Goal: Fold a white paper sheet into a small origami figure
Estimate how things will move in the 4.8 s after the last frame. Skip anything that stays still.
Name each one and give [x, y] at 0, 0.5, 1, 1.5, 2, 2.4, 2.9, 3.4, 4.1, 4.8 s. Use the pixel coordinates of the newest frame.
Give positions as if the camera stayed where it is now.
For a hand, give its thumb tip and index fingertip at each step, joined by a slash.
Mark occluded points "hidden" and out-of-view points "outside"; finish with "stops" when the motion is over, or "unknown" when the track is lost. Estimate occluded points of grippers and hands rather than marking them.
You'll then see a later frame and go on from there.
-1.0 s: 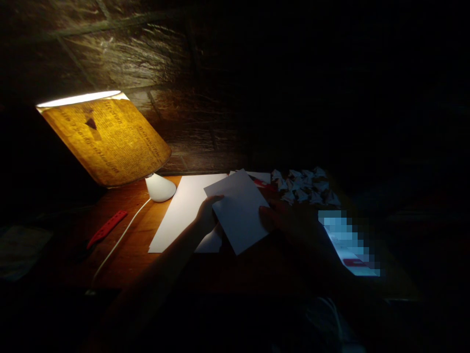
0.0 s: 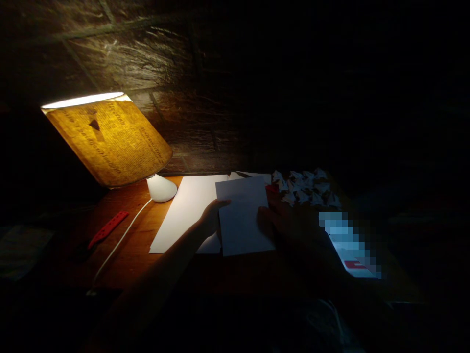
white paper sheet: [244, 215] [251, 217] [262, 221] [257, 226] stops
left hand: [232, 201]/[230, 202] [234, 199]/[238, 204] [243, 224]/[248, 207] [244, 223]/[243, 206] [243, 227]/[245, 205] [243, 226]/[245, 207] stops
right hand: [261, 208]/[258, 209] [266, 204]/[264, 200] [275, 205]/[265, 194] [257, 227]/[251, 216] [255, 232]/[255, 222] [254, 237]/[248, 220] [254, 242]/[249, 222] stops

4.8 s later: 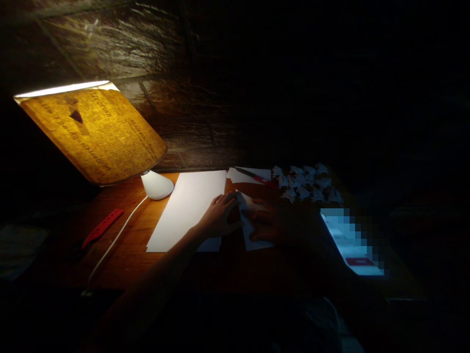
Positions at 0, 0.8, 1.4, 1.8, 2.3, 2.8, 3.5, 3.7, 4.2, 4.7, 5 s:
right hand: [253, 239]/[247, 219] [253, 238]/[247, 218] [253, 239]/[246, 218] [253, 237]/[244, 215] [253, 232]/[248, 218] [268, 208]/[266, 205] [273, 213]/[260, 209] [270, 214]/[259, 210] [269, 215]/[253, 212] [274, 215]/[267, 216] [277, 213]/[271, 217]

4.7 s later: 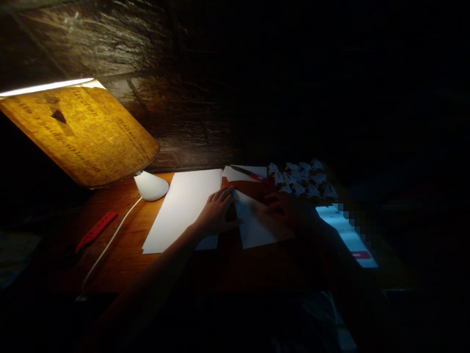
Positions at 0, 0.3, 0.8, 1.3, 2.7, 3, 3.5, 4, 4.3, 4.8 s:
white paper sheet: [257, 224] [257, 224] [257, 223] [257, 224] [257, 223] [256, 223] [257, 224] [254, 222] [252, 219] [252, 212]
left hand: [242, 223]/[237, 202] [242, 222]/[238, 202] [241, 222]/[237, 203] [242, 222]/[238, 202] [241, 221]/[249, 214] [242, 222]/[253, 215] [244, 221]/[256, 223] [248, 234]/[256, 225] [252, 244]/[260, 224] [251, 224]/[253, 222]
right hand: [271, 212]/[263, 213] [273, 210]/[268, 214] [276, 211]/[267, 201] [281, 214]/[265, 198] [281, 214]/[262, 214] [281, 215]/[264, 214] [283, 213]/[270, 218] [273, 238]/[260, 221] [273, 234]/[261, 225] [268, 216]/[268, 218]

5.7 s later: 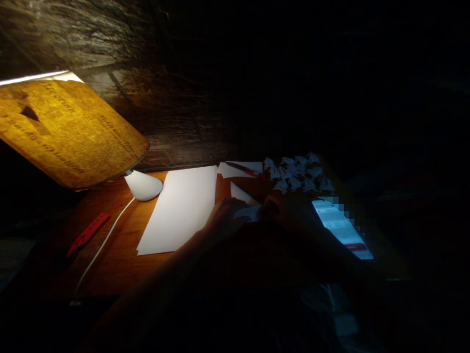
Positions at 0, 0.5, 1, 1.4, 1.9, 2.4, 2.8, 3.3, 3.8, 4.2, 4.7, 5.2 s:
left hand: [245, 217]/[245, 212] [246, 214]/[247, 209] [248, 218]/[249, 202] [249, 219]/[251, 214] [250, 219]/[252, 214] [250, 224]/[254, 216] [262, 255]/[263, 221] [269, 266]/[262, 225] [263, 257]/[258, 223] [254, 250]/[250, 224] [239, 242]/[237, 224] [235, 237]/[235, 223]
right hand: [267, 210]/[265, 211] [267, 208]/[265, 206] [271, 208]/[266, 197] [272, 206]/[265, 198] [267, 239]/[259, 222] [264, 241]/[258, 220] [264, 239]/[257, 220] [266, 236]/[256, 221] [281, 227]/[272, 217] [285, 225]/[279, 218] [286, 224]/[281, 218] [280, 216]/[281, 194]

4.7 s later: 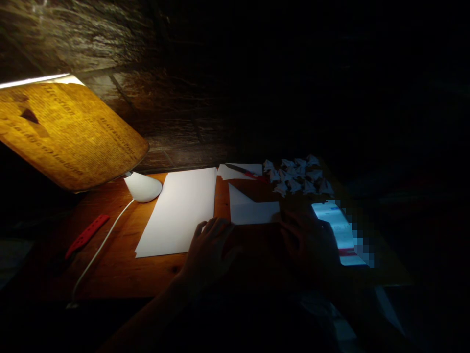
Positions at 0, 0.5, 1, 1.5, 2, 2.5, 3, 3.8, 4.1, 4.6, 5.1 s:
white paper sheet: [250, 210] [251, 210] [251, 222] [242, 197] [252, 186] [247, 209] [246, 207] [246, 227] [253, 230] [247, 224] [245, 223]
left hand: [238, 246]/[236, 226] [234, 240]/[234, 226] [227, 212]/[244, 190] [225, 188]/[223, 190] [223, 195]/[225, 192] [238, 205]/[237, 202] [233, 198]/[233, 197] [231, 217]/[241, 193] [254, 237]/[251, 205] [242, 228]/[248, 199] [249, 227]/[246, 199]
right hand: [286, 227]/[280, 221] [279, 219]/[280, 197] [282, 209]/[273, 211] [266, 194]/[272, 171] [273, 177]/[284, 170] [257, 188]/[263, 180] [256, 196]/[257, 195] [267, 204]/[252, 205] [266, 204]/[254, 205] [241, 221]/[244, 200] [232, 234]/[246, 203]

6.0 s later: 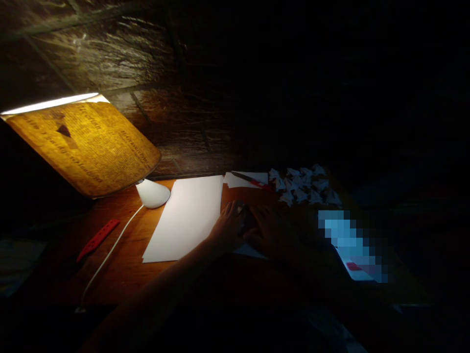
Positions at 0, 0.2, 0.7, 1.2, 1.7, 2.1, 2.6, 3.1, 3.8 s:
left hand: [250, 230]/[251, 210] [250, 227]/[249, 210] [240, 221]/[241, 204] [237, 217]/[234, 205] [238, 221]/[236, 200] [237, 216]/[235, 204] [235, 202]/[232, 207] [232, 202]/[227, 208] [230, 198]/[226, 205]
right hand: [243, 232]/[248, 208] [242, 232]/[249, 210] [255, 217]/[266, 204] [273, 209]/[275, 210] [263, 217]/[266, 201] [268, 215]/[265, 209] [267, 203]/[269, 201] stops

